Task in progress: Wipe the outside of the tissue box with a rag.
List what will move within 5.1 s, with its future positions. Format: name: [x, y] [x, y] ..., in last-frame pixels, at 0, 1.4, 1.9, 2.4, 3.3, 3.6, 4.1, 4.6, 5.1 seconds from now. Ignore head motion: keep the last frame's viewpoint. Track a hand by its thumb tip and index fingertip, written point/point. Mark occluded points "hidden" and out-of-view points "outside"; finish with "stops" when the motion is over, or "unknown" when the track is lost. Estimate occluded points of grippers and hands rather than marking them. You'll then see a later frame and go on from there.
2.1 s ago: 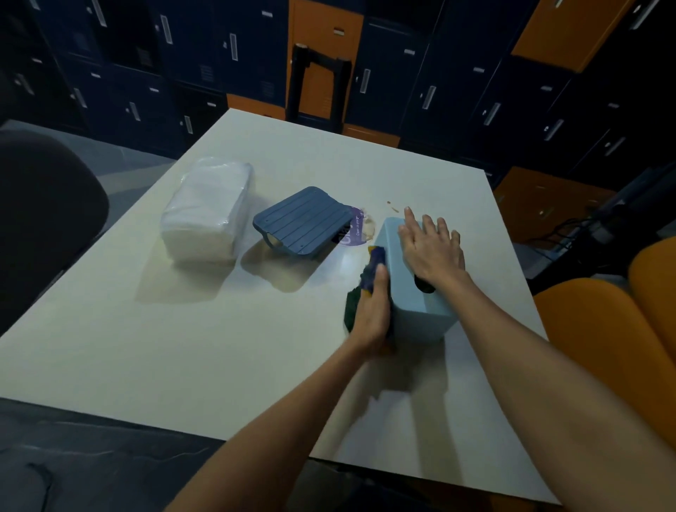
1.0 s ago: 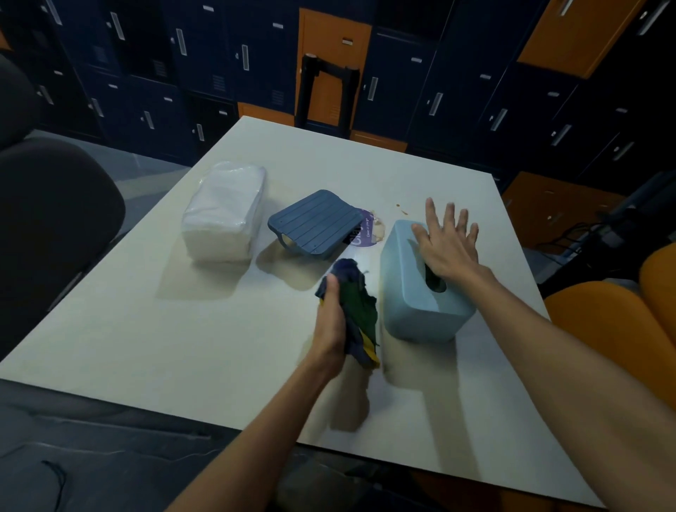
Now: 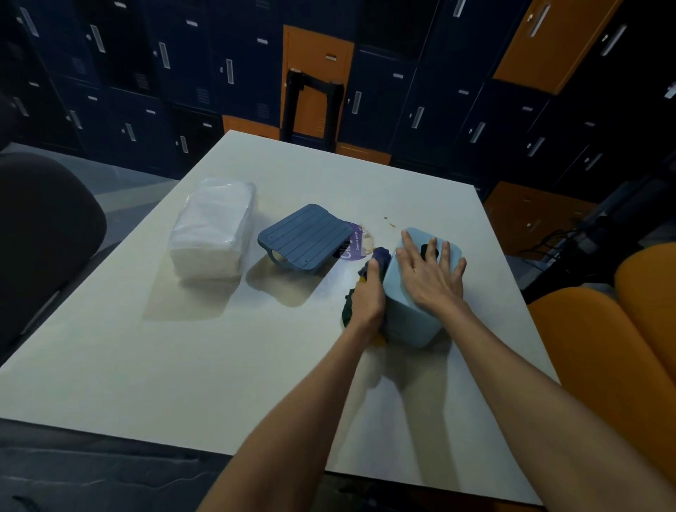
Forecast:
light blue tissue box: [419, 290] [410, 289] [407, 290] [405, 291] [414, 290] [421, 292] [427, 292] [442, 292] [442, 290]
dark multicolored rag: [364, 296] [366, 289] [367, 274] [357, 299] [338, 294] [336, 285] [338, 281] [375, 293] [372, 288]
left hand: [373, 255]/[389, 270] [379, 256]/[396, 261] [375, 239]/[400, 259] [353, 269]/[375, 278] [325, 248]/[341, 263] [319, 237]/[341, 244] [323, 230]/[346, 244] [391, 246]/[403, 268] [390, 240]/[398, 254]
right hand: [401, 252]/[410, 229] [419, 257]/[426, 239] [416, 259]/[420, 239] [414, 261]/[414, 238] [412, 242]/[426, 238] [410, 248]/[412, 241] [410, 243]/[409, 251] [407, 244]/[405, 249] [407, 245]/[406, 245]

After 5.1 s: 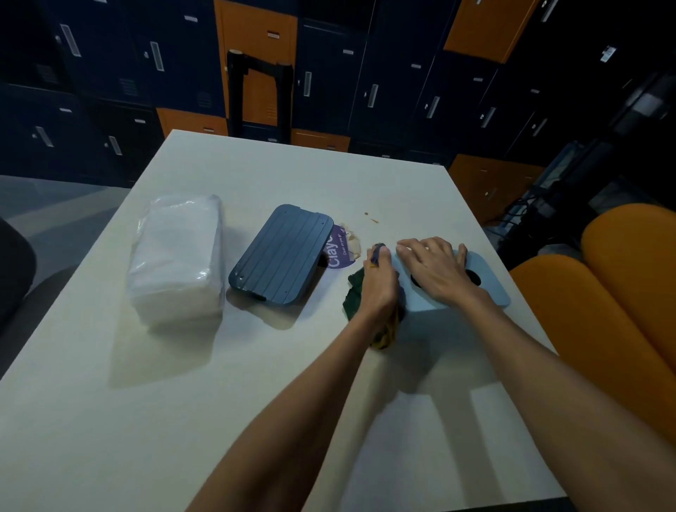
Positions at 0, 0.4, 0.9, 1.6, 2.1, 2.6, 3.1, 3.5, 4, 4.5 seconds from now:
dark multicolored rag: [372, 299] [374, 315] [380, 334] [357, 340] [381, 340] [372, 317] [383, 343] [353, 317] [376, 334] [371, 337]
left hand: [386, 246]/[392, 257] [387, 260]/[399, 275] [391, 286]/[398, 292] [389, 298]/[378, 287] [388, 293]/[400, 300] [382, 278]/[388, 275] [411, 306]/[393, 287] [331, 270]/[353, 284] [388, 291]/[390, 287] [352, 288]/[378, 307]
right hand: [403, 248]/[399, 246] [404, 248]/[400, 246] [405, 248]/[401, 245] [405, 250]/[400, 243] [405, 250]/[402, 243] [405, 250]/[400, 243] [405, 251]/[401, 245] [434, 231]/[433, 217] [435, 253]/[443, 254] [432, 251]/[442, 243]

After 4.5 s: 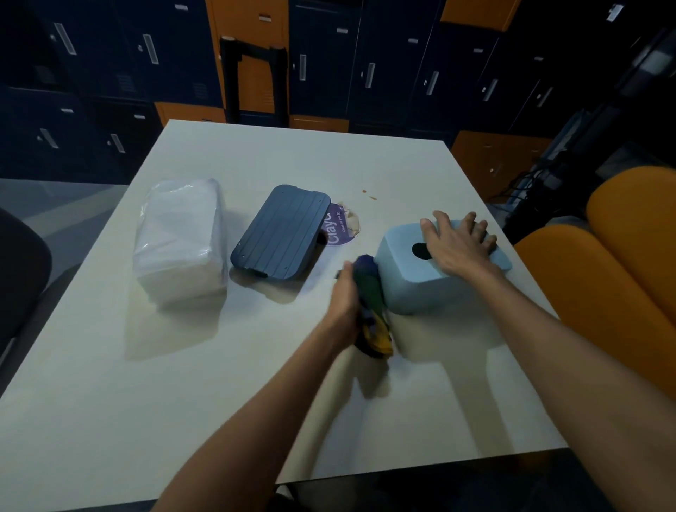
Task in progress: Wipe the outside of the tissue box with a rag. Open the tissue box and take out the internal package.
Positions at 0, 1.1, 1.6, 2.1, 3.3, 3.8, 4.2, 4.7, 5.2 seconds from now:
light blue tissue box: [438, 267] [426, 274] [430, 274] [432, 276] [429, 273] [424, 277] [426, 272] [411, 217] [413, 217]
dark multicolored rag: [370, 306] [374, 302] [377, 298] [380, 278] [313, 318] stops
left hand: [350, 260]/[376, 277] [386, 255]/[401, 270] [406, 269]/[395, 246] [405, 244]/[403, 232] [319, 282]/[317, 279] [369, 259]/[372, 249] [380, 254]/[377, 262] [407, 207]/[408, 204] [395, 233]/[419, 219]
right hand: [428, 221]/[439, 213] [412, 219]/[430, 217] [414, 220]/[431, 219] [414, 220]/[431, 216] [337, 239]/[332, 235] [404, 226]/[424, 211] [401, 232]/[425, 216] [447, 203]/[443, 200] [448, 259]/[441, 256]

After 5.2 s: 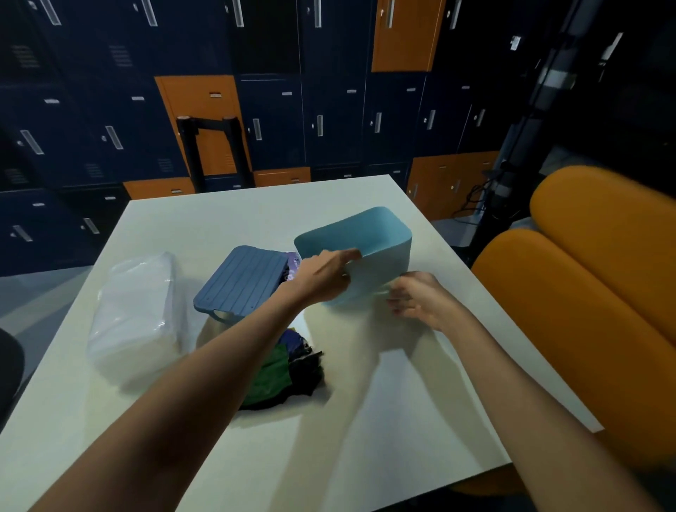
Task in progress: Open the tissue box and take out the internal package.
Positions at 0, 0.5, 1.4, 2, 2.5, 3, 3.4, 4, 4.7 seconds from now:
plastic-wrapped tissue package: [135, 319] [135, 319] [135, 319] [157, 320] [119, 291] [134, 316] [139, 322] [138, 331] [160, 323]
left hand: [339, 273]/[361, 255] [338, 273]/[361, 258] [100, 266]/[91, 261] [115, 268]/[112, 287] [101, 241]/[85, 234] [131, 279]/[81, 246] [138, 292]/[102, 253] [140, 309]/[111, 266] [166, 347]/[145, 308]
right hand: [393, 288]/[388, 285] [406, 278]/[396, 271] [147, 217]/[156, 218] [120, 260]/[160, 258] [83, 228]/[106, 224] [103, 239]/[125, 225] [128, 206]/[128, 202] [151, 280]/[169, 237] [165, 348]/[182, 301]

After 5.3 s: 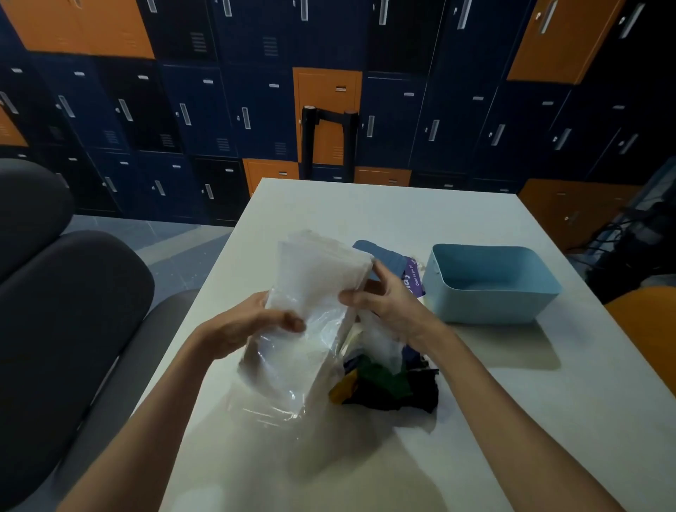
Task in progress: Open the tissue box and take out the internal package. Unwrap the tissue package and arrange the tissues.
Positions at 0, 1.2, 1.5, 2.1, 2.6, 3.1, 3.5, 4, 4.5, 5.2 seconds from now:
plastic-wrapped tissue package: [306, 322] [264, 358] [259, 364] [257, 372] [265, 348] stops
stack of white tissues: hidden [290, 300] [295, 292] [328, 256] [330, 243] [339, 260] [347, 274] [353, 269] [451, 252] [532, 344]
left hand: [303, 330]/[310, 309] [304, 336]/[265, 262] [308, 340]/[263, 264] [319, 333]/[268, 265] [312, 217]/[302, 234] [336, 234]/[328, 237] [332, 235]/[329, 251] [336, 250]/[322, 267] [441, 251]/[433, 234] [532, 332]/[515, 295]
right hand: [338, 299]/[343, 267] [297, 285]/[303, 276] [312, 272]/[320, 276] [341, 242]/[347, 236] [338, 228]/[342, 222] [343, 234]/[344, 234] [357, 256]/[361, 259] [345, 270]/[364, 272] [459, 271]/[469, 248] [539, 339]/[558, 307]

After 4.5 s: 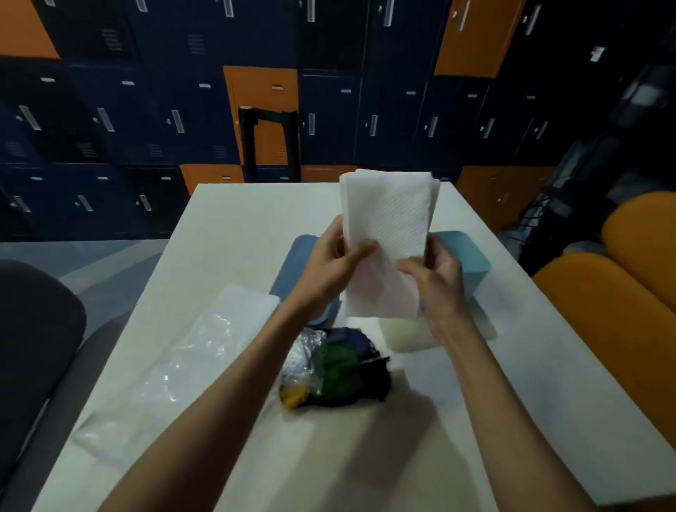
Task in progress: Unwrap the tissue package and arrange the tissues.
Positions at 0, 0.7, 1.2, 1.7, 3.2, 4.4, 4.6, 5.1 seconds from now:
stack of white tissues: [387, 243] [471, 322] [485, 317] [499, 341] [446, 248] [432, 269] stops
left hand: [376, 243]/[369, 228] [464, 310]/[448, 277] [453, 314]/[462, 290] [453, 325]/[444, 310] [397, 254]/[389, 248] [394, 259]/[391, 262] [393, 259]/[391, 262] [393, 236]/[389, 223]
right hand: [396, 260]/[402, 238] [472, 316]/[485, 284] [509, 298]/[550, 240] [532, 346]/[540, 328] [474, 239]/[482, 242] [455, 263]/[435, 259] [455, 265]/[433, 260] [397, 221]/[394, 216]

